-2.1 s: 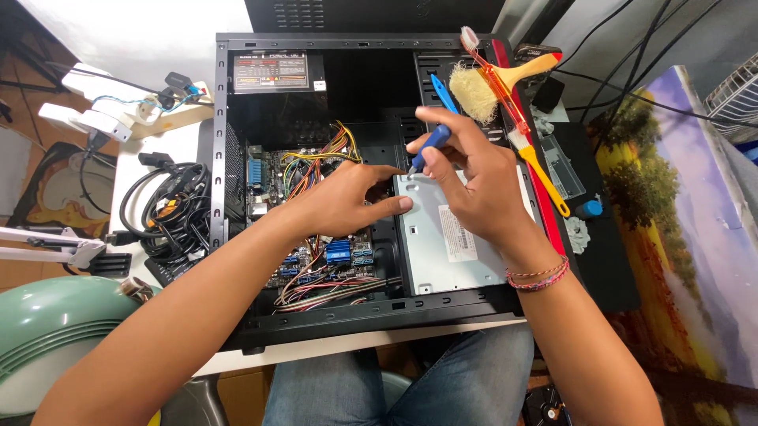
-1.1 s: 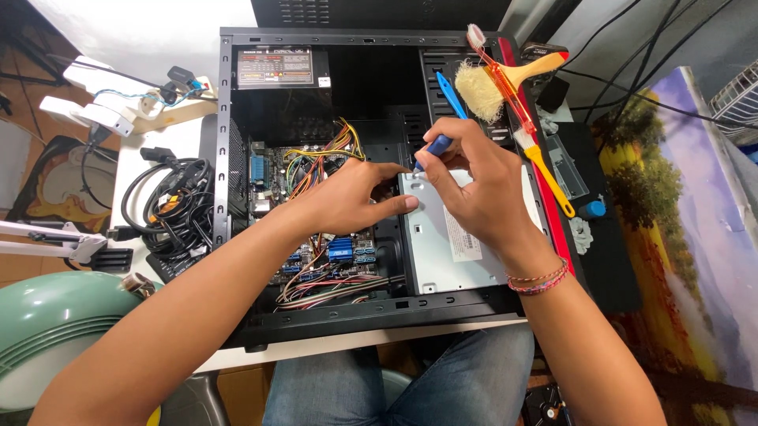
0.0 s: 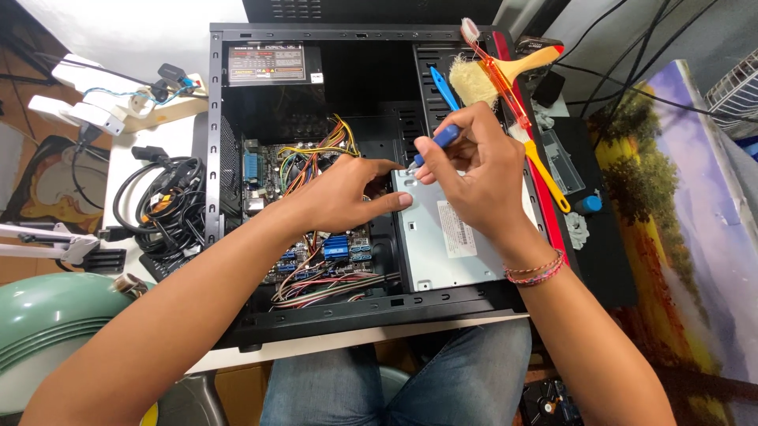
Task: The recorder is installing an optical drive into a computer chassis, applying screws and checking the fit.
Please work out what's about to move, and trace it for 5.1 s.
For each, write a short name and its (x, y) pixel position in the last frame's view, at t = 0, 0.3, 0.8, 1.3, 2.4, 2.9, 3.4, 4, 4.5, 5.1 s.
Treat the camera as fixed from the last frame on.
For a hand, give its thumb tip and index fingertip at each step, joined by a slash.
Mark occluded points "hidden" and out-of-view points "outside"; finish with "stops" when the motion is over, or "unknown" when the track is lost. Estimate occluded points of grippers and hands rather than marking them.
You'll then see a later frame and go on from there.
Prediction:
blue-handled screwdriver: (436, 143) (430, 144) (427, 144) (429, 141) (434, 138) (432, 146) (427, 142) (456, 129) stops
left hand: (410, 203)/(396, 169) (410, 202)/(395, 174) (409, 200)/(392, 173) (409, 200)/(395, 172) (408, 201)/(395, 175) (406, 201)/(392, 174) (399, 179)/(402, 168) (406, 172)/(401, 167) (401, 173)/(405, 168) (407, 174)/(399, 168)
right hand: (422, 141)/(441, 136) (410, 144)/(436, 142) (417, 148)/(412, 122) (412, 149)/(422, 138) (413, 140)/(442, 144) (421, 156)/(413, 130) (424, 154)/(427, 118) (452, 132)/(464, 104) stops

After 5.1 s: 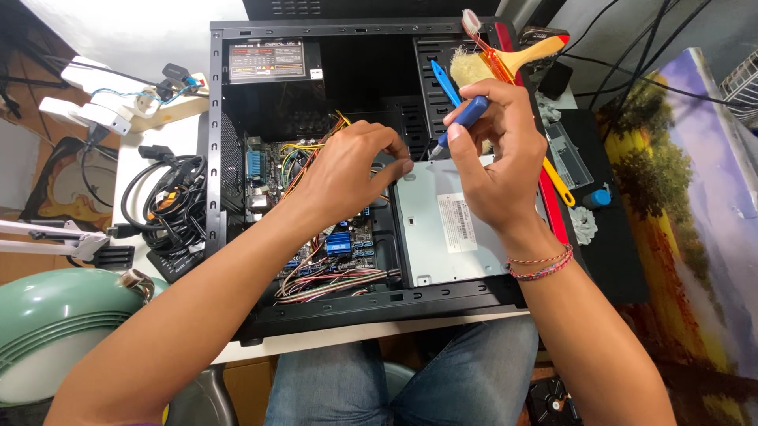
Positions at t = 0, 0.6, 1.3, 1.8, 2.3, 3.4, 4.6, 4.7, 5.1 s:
blue-handled screwdriver: (461, 123) (461, 123) (449, 125) (444, 128) (435, 135) (418, 142) (405, 133) stops
left hand: (408, 170)/(401, 163) (406, 168)/(395, 159) (404, 169)/(395, 162) (393, 149)/(400, 146) (413, 193)/(395, 173) (415, 193)/(402, 165) (414, 194)/(400, 180) (415, 193)/(403, 171) (414, 192)/(401, 170)
right hand: (455, 126)/(471, 99) (455, 125)/(471, 98) (440, 130)/(460, 100) (438, 133)/(457, 96) (427, 140)/(440, 107) (401, 151)/(413, 116) (389, 144)/(394, 106) (391, 140)/(394, 104) (396, 143)/(398, 118)

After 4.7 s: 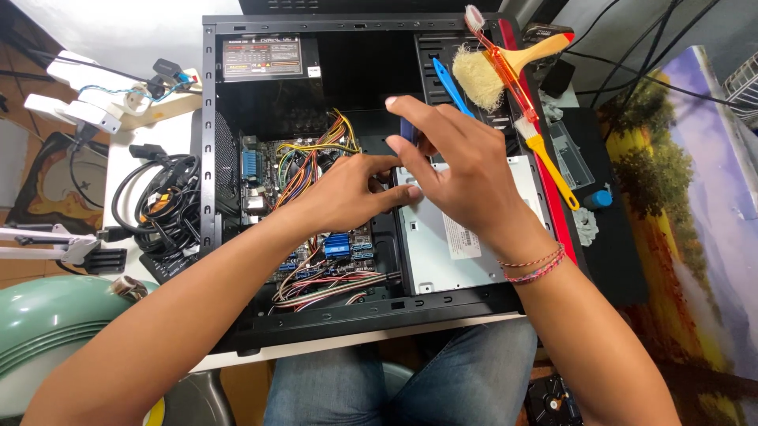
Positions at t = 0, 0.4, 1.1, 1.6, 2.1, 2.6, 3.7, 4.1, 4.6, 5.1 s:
blue-handled screwdriver: (409, 133) (410, 139) (414, 134) (414, 136) (536, 103) (566, 201) (578, 209) (658, 164) (602, 121) (583, 136)
left hand: (418, 195)/(405, 171) (416, 195)/(402, 170) (415, 195)/(401, 174) (417, 195)/(401, 168) (410, 194)/(399, 172) (423, 225)/(406, 166) (518, 246)/(537, 192) (553, 183)/(571, 158) (586, 141)/(592, 127) (590, 143)/(597, 128)
right hand: (393, 142)/(397, 104) (398, 145)/(401, 119) (392, 145)/(406, 117) (391, 140)/(406, 118) (528, 95)/(542, 83) (526, 226)/(532, 176) (546, 217)/(555, 177) (635, 151)/(640, 141) (589, 116)/(589, 120) (568, 132)/(571, 135)

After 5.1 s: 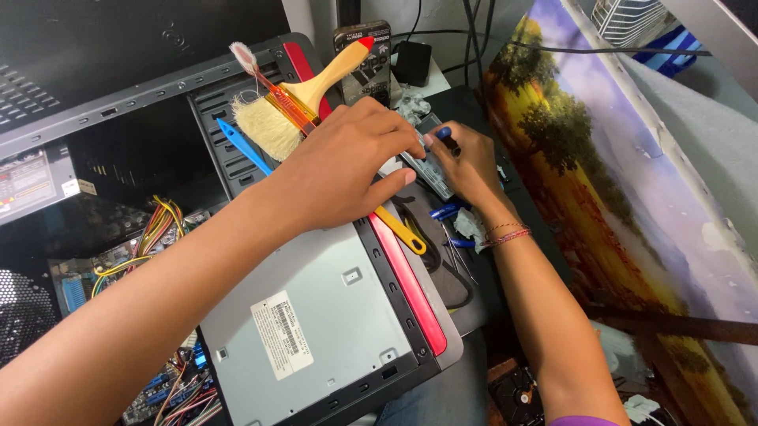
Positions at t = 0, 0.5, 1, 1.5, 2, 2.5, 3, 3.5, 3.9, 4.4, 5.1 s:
blue-handled screwdriver: (443, 137) (448, 130) (470, 127) (480, 186) (463, 270) (367, 369) (319, 397) (390, 328) (382, 339) (378, 345) (387, 331)
silver optical drive: (303, 319) (303, 319) (303, 319) (303, 319) (303, 319) (303, 319) (303, 319) (304, 324) (304, 330) (296, 336) (300, 329)
left hand: (411, 180)/(415, 158) (409, 175)/(414, 155) (409, 171)/(419, 132) (421, 234)/(433, 190) (374, 274)/(369, 253) (301, 325)/(303, 323) (227, 370)/(238, 345) (248, 381)/(210, 285) (248, 403)/(204, 285) (244, 387)/(200, 284) (248, 392)/(196, 283)
right hand: (425, 139)/(433, 138) (437, 128)/(444, 129) (465, 118)/(460, 125) (481, 174)/(469, 177) (439, 270)/(428, 266) (293, 363)/(306, 352) (266, 374)/(265, 373) (360, 298)/(372, 291) (358, 304)/(367, 302) (349, 319)/(350, 310) (356, 299)/(361, 288)

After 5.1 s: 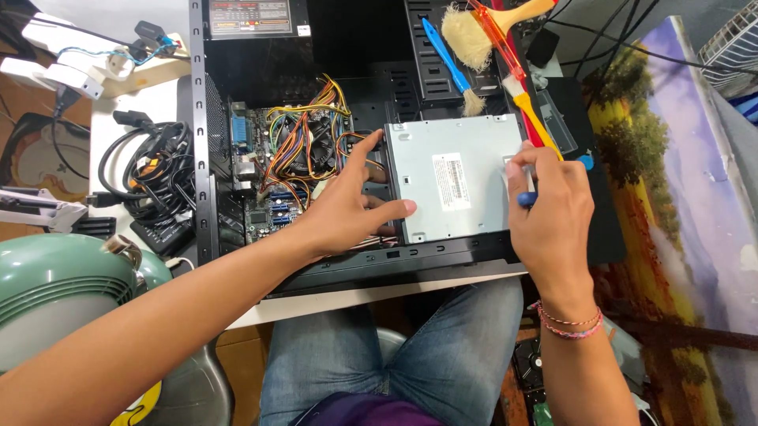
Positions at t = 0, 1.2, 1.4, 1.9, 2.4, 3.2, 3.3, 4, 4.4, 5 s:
blue-handled screwdriver: (526, 199) (508, 205) (503, 203) (490, 206) (499, 209) (508, 200) (508, 199) (508, 199) (489, 236) (457, 267)
left hand: (412, 208)/(376, 130) (415, 208)/(375, 130) (416, 211)/(374, 130) (406, 199)/(378, 137) (419, 206)/(382, 112) (433, 202)/(461, 181) (431, 201)/(462, 182) (413, 256)/(453, 188) (412, 254)/(448, 182) (413, 253)/(456, 184)
right hand: (508, 170)/(519, 161) (492, 173)/(503, 165) (490, 173)/(512, 152) (488, 176)/(510, 141) (493, 172)/(504, 162) (503, 168)/(512, 161) (502, 168)/(512, 162) (497, 171)/(508, 166) (456, 212)/(453, 197) (462, 248)/(432, 227)

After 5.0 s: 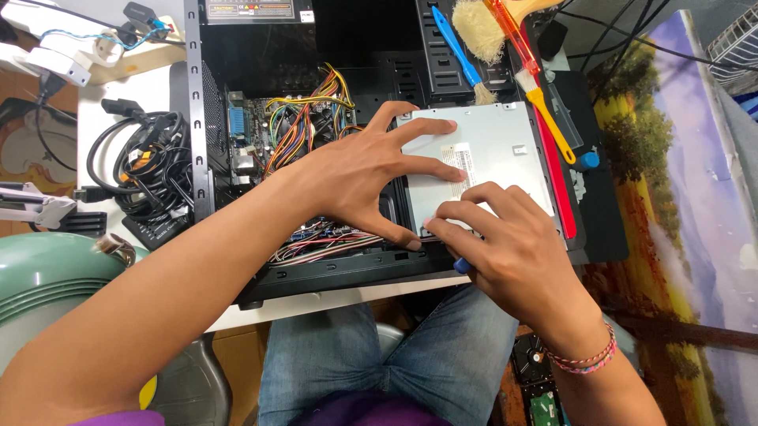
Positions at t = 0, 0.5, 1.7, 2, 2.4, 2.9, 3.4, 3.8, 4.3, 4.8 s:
blue-handled screwdriver: (462, 265) (453, 272) (461, 259) (452, 262) (476, 253) (481, 195) (465, 210) (459, 213) (454, 214) (453, 218)
right hand: (467, 245)/(436, 224) (438, 249)/(434, 233) (439, 245)/(438, 233) (458, 247)/(437, 234) (452, 240)/(442, 228) (479, 184)/(448, 184) (439, 224)/(439, 219) (432, 228)/(435, 222) (463, 213)/(432, 192) (441, 227)/(447, 205)

